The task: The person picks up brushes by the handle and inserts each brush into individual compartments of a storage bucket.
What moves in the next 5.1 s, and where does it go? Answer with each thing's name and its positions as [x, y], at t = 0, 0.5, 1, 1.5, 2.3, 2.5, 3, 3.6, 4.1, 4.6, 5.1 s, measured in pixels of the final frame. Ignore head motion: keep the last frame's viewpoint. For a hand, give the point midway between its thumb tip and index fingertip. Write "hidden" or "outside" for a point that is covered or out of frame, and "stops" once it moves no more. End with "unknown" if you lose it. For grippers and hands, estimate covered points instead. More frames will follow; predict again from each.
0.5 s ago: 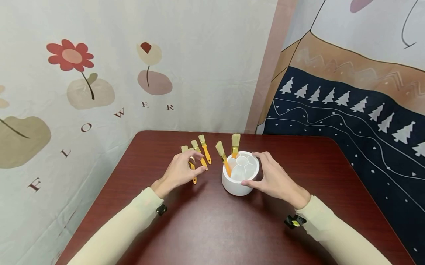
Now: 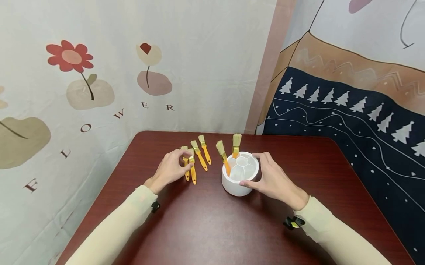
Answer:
yellow-handled brush: [187, 163] [187, 163] [185, 162] [177, 162] [174, 160] [176, 159] [176, 156] [171, 152] [176, 147] [184, 145] [193, 144]
left hand: [186, 161] [181, 160] [179, 162] [171, 162] [171, 157] [172, 157] [169, 157] [167, 153] [170, 148] [176, 146] [181, 146]

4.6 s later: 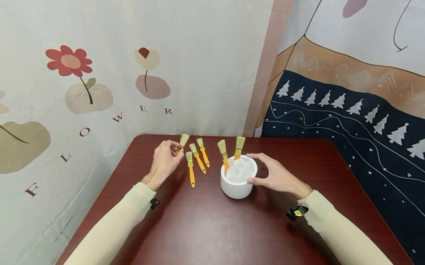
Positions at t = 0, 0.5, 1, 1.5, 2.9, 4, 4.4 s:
yellow-handled brush: [180, 147] [185, 145] [192, 145] [196, 147] [206, 153] [212, 155] [216, 158]
left hand: [174, 149] [179, 148] [185, 148] [189, 149] [200, 153] [206, 154] [209, 158]

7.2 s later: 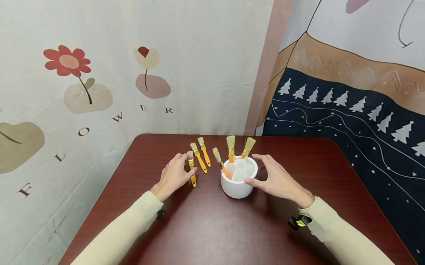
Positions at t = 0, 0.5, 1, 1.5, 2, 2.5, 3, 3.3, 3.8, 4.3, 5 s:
yellow-handled brush: [192, 169] [191, 168] [185, 168] [178, 169] [179, 167] [182, 163] [182, 163] [182, 159] [183, 156] [188, 153] [198, 155]
left hand: [188, 164] [187, 168] [183, 170] [176, 170] [176, 167] [175, 165] [176, 165] [175, 162] [177, 159] [182, 157] [193, 155]

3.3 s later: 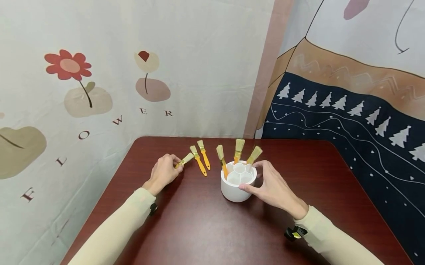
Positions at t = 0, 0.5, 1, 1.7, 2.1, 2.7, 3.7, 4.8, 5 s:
yellow-handled brush: [182, 163] [183, 159] [189, 157] [199, 159] [204, 159] [210, 159] [224, 168] [225, 172] [224, 172]
left hand: [175, 165] [177, 162] [182, 160] [193, 158] [197, 157] [202, 157] [216, 168] [219, 176] [218, 176]

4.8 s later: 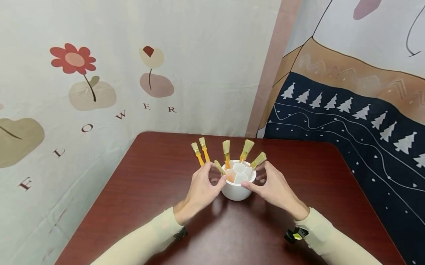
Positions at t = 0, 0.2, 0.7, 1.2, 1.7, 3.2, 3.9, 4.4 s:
yellow-handled brush: [199, 155] [199, 155] [199, 155] [199, 155] [198, 159] [198, 175] [200, 175] [192, 174]
left hand: [218, 175] [218, 175] [210, 171] [196, 164] [195, 162] [192, 180] [195, 172] [187, 172]

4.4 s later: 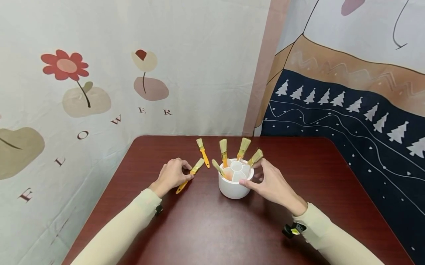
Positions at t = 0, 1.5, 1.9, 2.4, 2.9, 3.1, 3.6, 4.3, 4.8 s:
yellow-handled brush: [191, 175] [191, 167] [191, 159] [195, 155] [197, 154] [198, 154] [200, 158] [204, 161] [209, 161]
left hand: [185, 174] [186, 169] [186, 162] [189, 159] [191, 158] [191, 158] [194, 158] [197, 159] [203, 160]

